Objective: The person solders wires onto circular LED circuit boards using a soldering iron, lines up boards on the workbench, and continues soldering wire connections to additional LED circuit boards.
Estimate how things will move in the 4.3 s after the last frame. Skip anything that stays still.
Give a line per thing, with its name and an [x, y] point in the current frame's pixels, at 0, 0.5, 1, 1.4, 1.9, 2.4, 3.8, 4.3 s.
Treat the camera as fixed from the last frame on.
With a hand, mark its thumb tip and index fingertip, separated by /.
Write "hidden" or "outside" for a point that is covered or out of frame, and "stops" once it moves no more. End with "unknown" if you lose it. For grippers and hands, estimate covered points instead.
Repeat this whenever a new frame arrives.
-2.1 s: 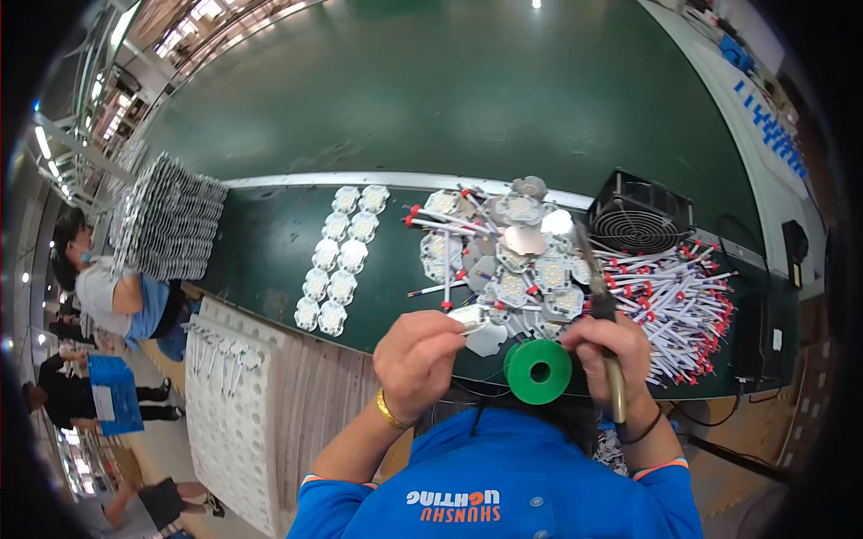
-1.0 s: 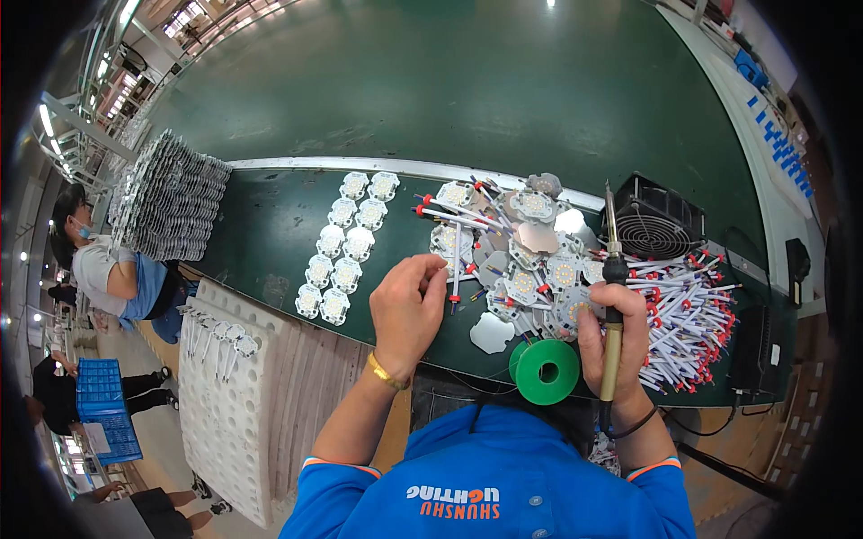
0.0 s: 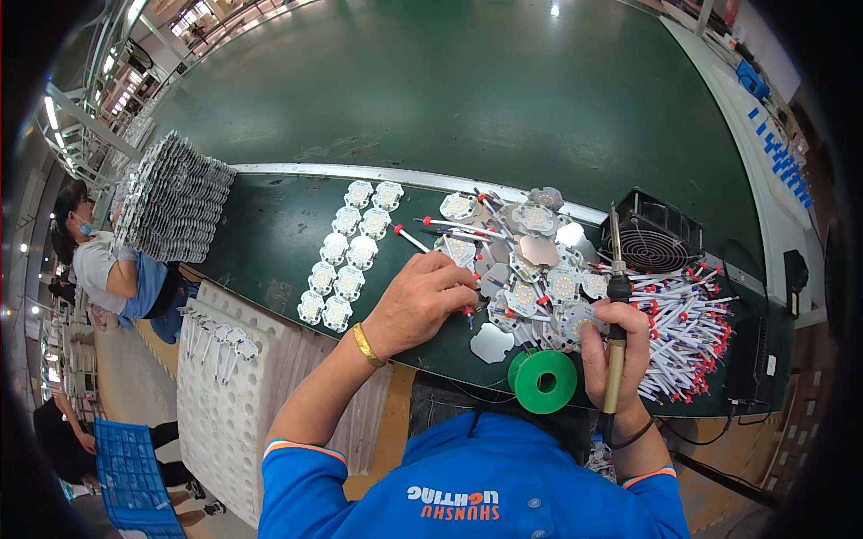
soldering iron: [618, 305] [614, 298] [610, 293] [606, 294] [599, 303] [583, 303] [574, 306] [588, 308]
round LED circuit board: [578, 321] [576, 316] [566, 313] [564, 314] [561, 320] [549, 325] [543, 338] [538, 340]
white wire with red ends: [437, 261] [504, 293] [521, 331] [521, 335] [518, 337] [512, 327] [501, 351] [504, 359]
left hand: [458, 306]/[472, 298] [507, 311]/[513, 283] [520, 336]/[535, 320] [521, 337]/[537, 325] [517, 337]/[531, 327] [517, 331]/[524, 323] [521, 350]/[523, 340] [518, 354]/[520, 353]
right hand: [588, 327]/[602, 309] [581, 321]/[600, 303] [574, 313]/[595, 293] [570, 315]/[592, 298] [567, 326]/[584, 314] [558, 329]/[569, 314] [554, 340]/[560, 313] [559, 339]/[569, 311]

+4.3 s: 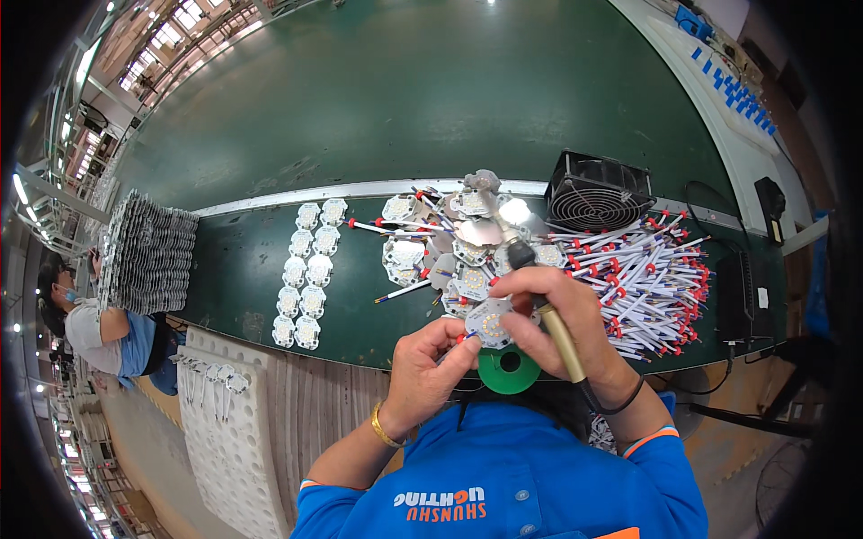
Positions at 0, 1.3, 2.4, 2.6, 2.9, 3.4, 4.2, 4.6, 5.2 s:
soldering iron: [531, 280] [558, 411] [561, 406] [579, 367] [545, 284] [522, 296] [540, 315] [537, 342] [478, 353]
round LED circuit board: [491, 322] hidden [488, 320] [491, 320] [502, 323] [492, 319] [502, 327] [450, 321] hidden
white wire with red ends: [452, 346] hidden [463, 343] [466, 345] [464, 346] [446, 344] [463, 337] [412, 333] hidden
right hand: [510, 317]/[509, 287] [561, 422]/[552, 429] [567, 420]/[565, 423] [578, 379]/[576, 375] [519, 309]/[528, 284] [506, 309]/[512, 299] [514, 325]/[530, 318] [507, 358]/[517, 343] [463, 371]/[475, 351]

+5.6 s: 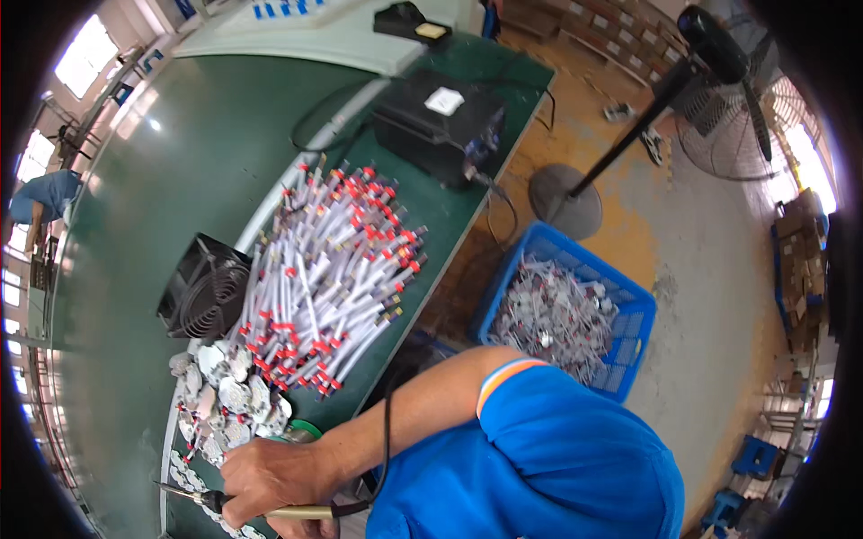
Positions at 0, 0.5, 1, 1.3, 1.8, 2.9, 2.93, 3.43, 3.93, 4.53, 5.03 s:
soldering iron: [243, 507] [240, 482] [233, 470] [233, 468] [231, 468] [223, 469] [222, 468] [223, 467] [219, 459] [219, 457] [227, 460]
left hand: [330, 502]/[313, 493] [309, 506]/[309, 498] [237, 495]/[246, 485] [239, 492]/[245, 481] [248, 486]/[246, 474] [249, 484]/[247, 470] [248, 483]/[248, 471] stops
right hand: [270, 532]/[250, 515] [267, 500]/[241, 492] [253, 498]/[235, 483] [249, 489]/[231, 484] [255, 482]/[228, 480] [235, 485]/[214, 481] [236, 485]/[216, 482] [237, 482]/[214, 482] [236, 482]/[210, 476] [234, 478]/[210, 470] [252, 475]/[224, 470]

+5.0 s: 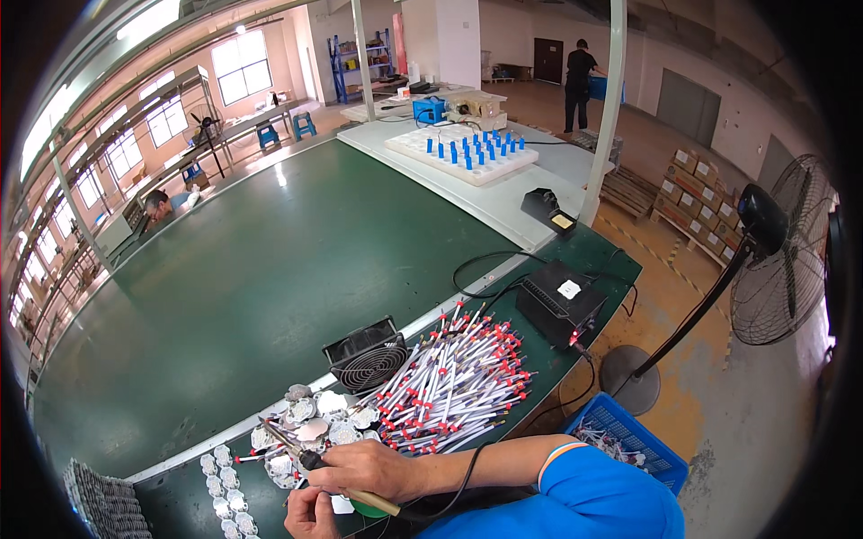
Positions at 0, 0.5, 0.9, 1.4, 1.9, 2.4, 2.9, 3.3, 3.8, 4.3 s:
soldering iron: [324, 470] [326, 474] [326, 471] [349, 478] [378, 464] [377, 454] [381, 451] [386, 461] [422, 489] [427, 490]
round LED circuit board: [324, 490] [334, 494] [334, 492] [332, 486] [347, 492] [350, 487] [354, 487] [360, 486] stops
white wire with red ends: [297, 488] [295, 487] [296, 487] [294, 484] [331, 518] stops
left hand: [321, 495]/[323, 486] [322, 496]/[327, 489] [321, 496]/[328, 489] [324, 495]/[328, 496] [335, 502]/[333, 498] [338, 494]/[338, 492] [342, 493]/[340, 491] stops
right hand: [335, 491]/[318, 475] [334, 496]/[317, 478] [332, 492]/[318, 476] [336, 484]/[325, 470] [369, 489]/[362, 475] [366, 485]/[361, 469] [366, 482]/[363, 467] [382, 501]/[375, 476] [440, 508]/[427, 504] [441, 496]/[424, 508]

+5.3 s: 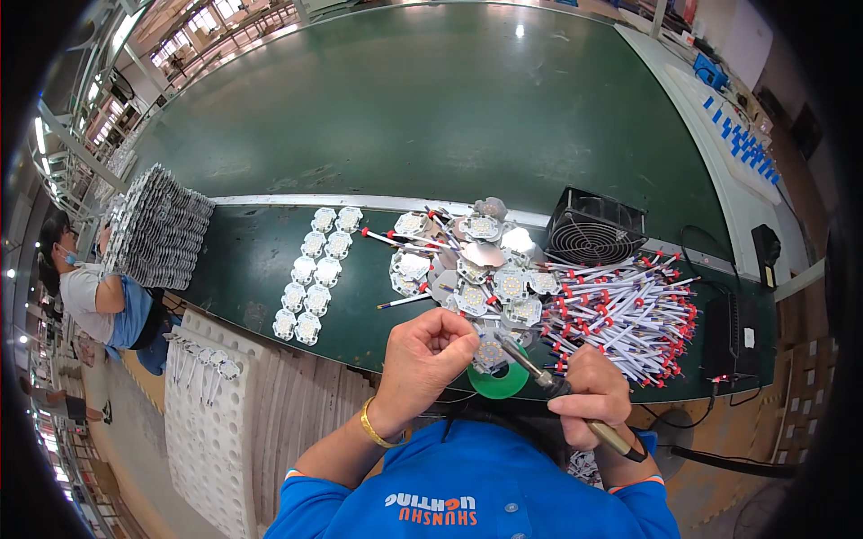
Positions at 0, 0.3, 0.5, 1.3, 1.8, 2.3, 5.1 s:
soldering iron: [564, 392] [560, 353] [521, 326] [518, 320] [526, 318] [605, 280] [579, 242]
round LED circuit board: [492, 350] [494, 348] [492, 346] [488, 346] [485, 341] [279, 373] [229, 370]
white wire with red ends: [448, 344] [448, 339] [452, 336] [455, 329] [455, 326] [229, 399] [213, 390]
left hand: [474, 338]/[471, 340] [472, 333]/[471, 339] [474, 331]/[476, 332] [470, 325]/[478, 329] [467, 327]/[477, 326] [254, 386]/[255, 383] [199, 358]/[184, 359]
right hand: [555, 402]/[547, 403] [543, 379]/[545, 360] [507, 345]/[512, 330] [501, 339]/[507, 331] [505, 324]/[513, 312] [590, 282]/[586, 267] [560, 252]/[562, 246]

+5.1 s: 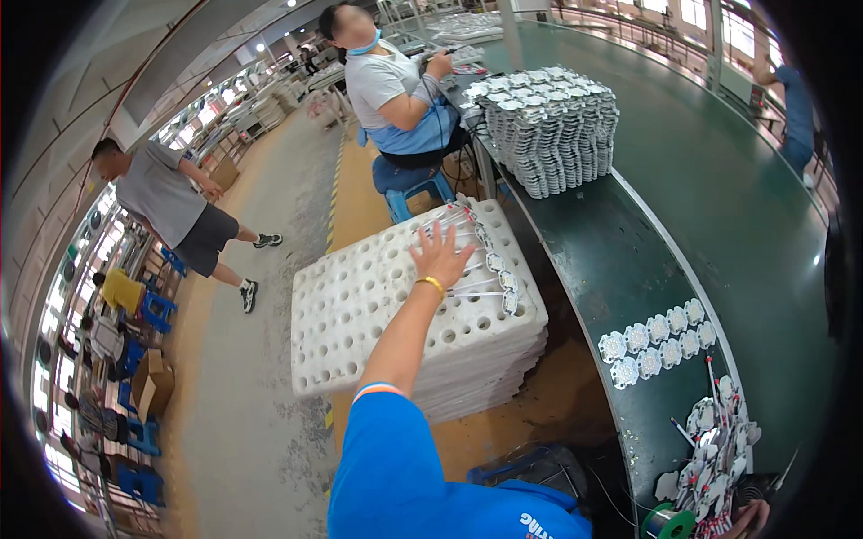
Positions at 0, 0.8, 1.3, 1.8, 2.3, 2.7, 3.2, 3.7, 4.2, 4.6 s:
soldering iron: hidden hidden hidden hidden hidden hidden hidden outside [741, 521] [745, 514]
round LED circuit board: [669, 486] [669, 486] [669, 486] [669, 486] [669, 486] [669, 486] [669, 486] [676, 456] [722, 502] [731, 506]
left hand: [472, 248]/[451, 229] [573, 459]/[577, 432] [503, 325]/[480, 308] [466, 237]/[457, 237] [627, 441]/[627, 401] [638, 436]/[649, 413] [651, 494]/[672, 468] [658, 452]/[664, 448] [717, 495]/[723, 492] [721, 510]/[729, 504]

